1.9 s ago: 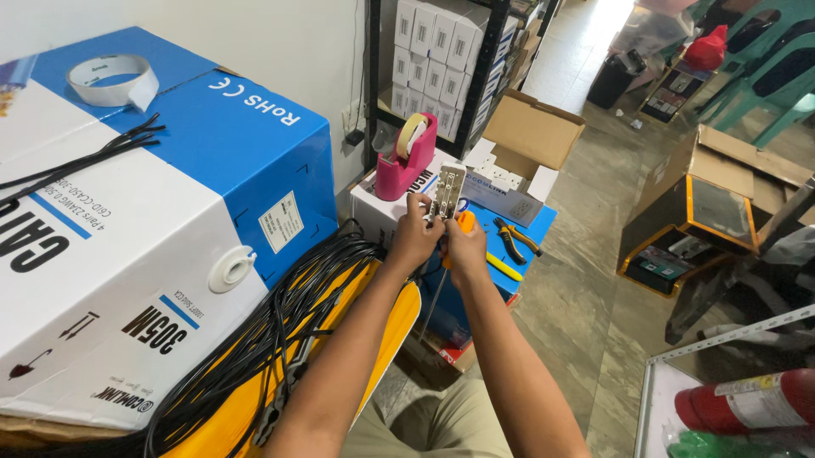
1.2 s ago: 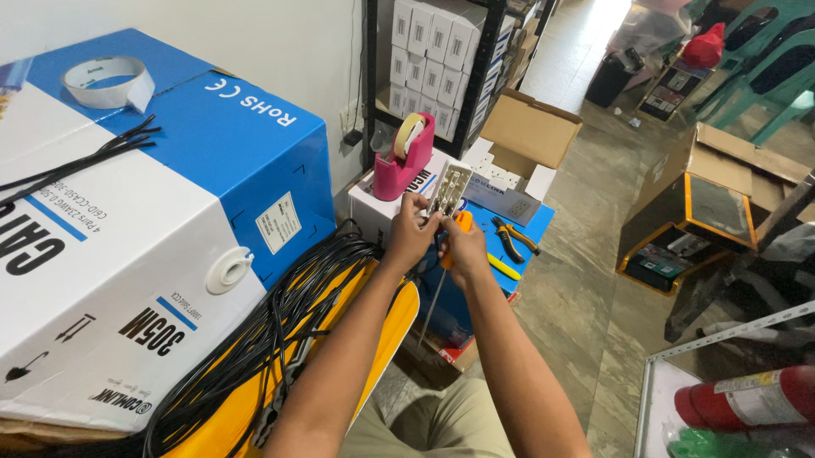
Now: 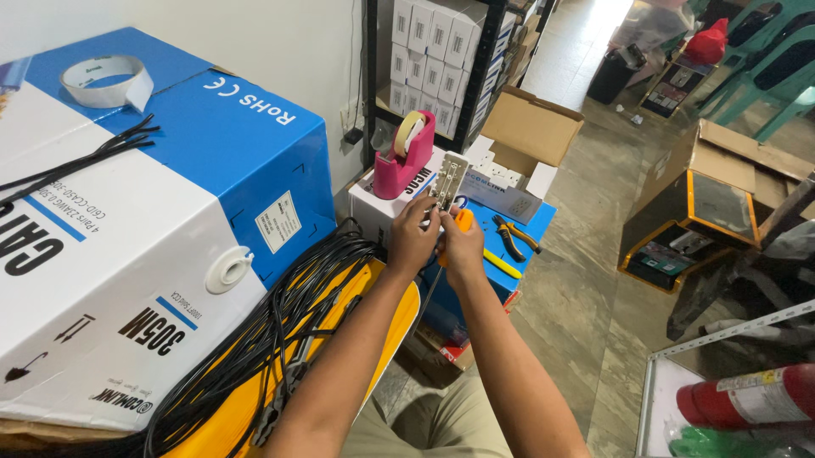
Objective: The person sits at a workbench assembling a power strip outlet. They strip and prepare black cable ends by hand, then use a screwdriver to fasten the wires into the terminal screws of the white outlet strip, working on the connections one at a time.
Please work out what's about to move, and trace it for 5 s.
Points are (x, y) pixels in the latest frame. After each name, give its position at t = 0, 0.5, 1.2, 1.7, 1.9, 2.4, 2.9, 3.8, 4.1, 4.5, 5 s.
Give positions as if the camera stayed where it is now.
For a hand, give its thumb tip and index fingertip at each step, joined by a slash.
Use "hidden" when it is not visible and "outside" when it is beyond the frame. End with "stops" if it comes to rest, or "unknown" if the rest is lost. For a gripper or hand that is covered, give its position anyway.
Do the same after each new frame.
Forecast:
white outlet strip: (450, 182) (445, 183) (436, 187) (438, 190) (438, 189) (439, 190) (435, 186) (430, 182) (430, 182) (431, 183) (421, 182)
orange-handled screwdriver: (444, 257) (444, 258) (446, 260) (448, 261) (448, 260) (448, 261) (450, 263) (513, 215) (513, 215) (511, 214) (480, 224)
black cable: (430, 260) (429, 259) (427, 253) (429, 254) (429, 254) (429, 254) (426, 251) (424, 244) stops
left hand: (437, 211)/(434, 198) (436, 205)/(426, 190) (428, 210)/(429, 190) (432, 213)/(437, 196) (428, 209)/(437, 196) (429, 208)/(437, 197) (428, 202)/(433, 193) (422, 202)/(416, 186) (423, 202)/(417, 186) (424, 202)/(416, 186) (417, 201)/(411, 185)
right hand: (443, 213)/(447, 210) (440, 216)/(445, 213) (436, 219)/(445, 214) (442, 223)/(448, 216) (440, 222)/(447, 214) (440, 223)/(447, 216) (443, 223)/(456, 210) (536, 211)/(574, 208) (539, 211)/(576, 209) (536, 210)/(573, 207) (503, 241)/(524, 228)

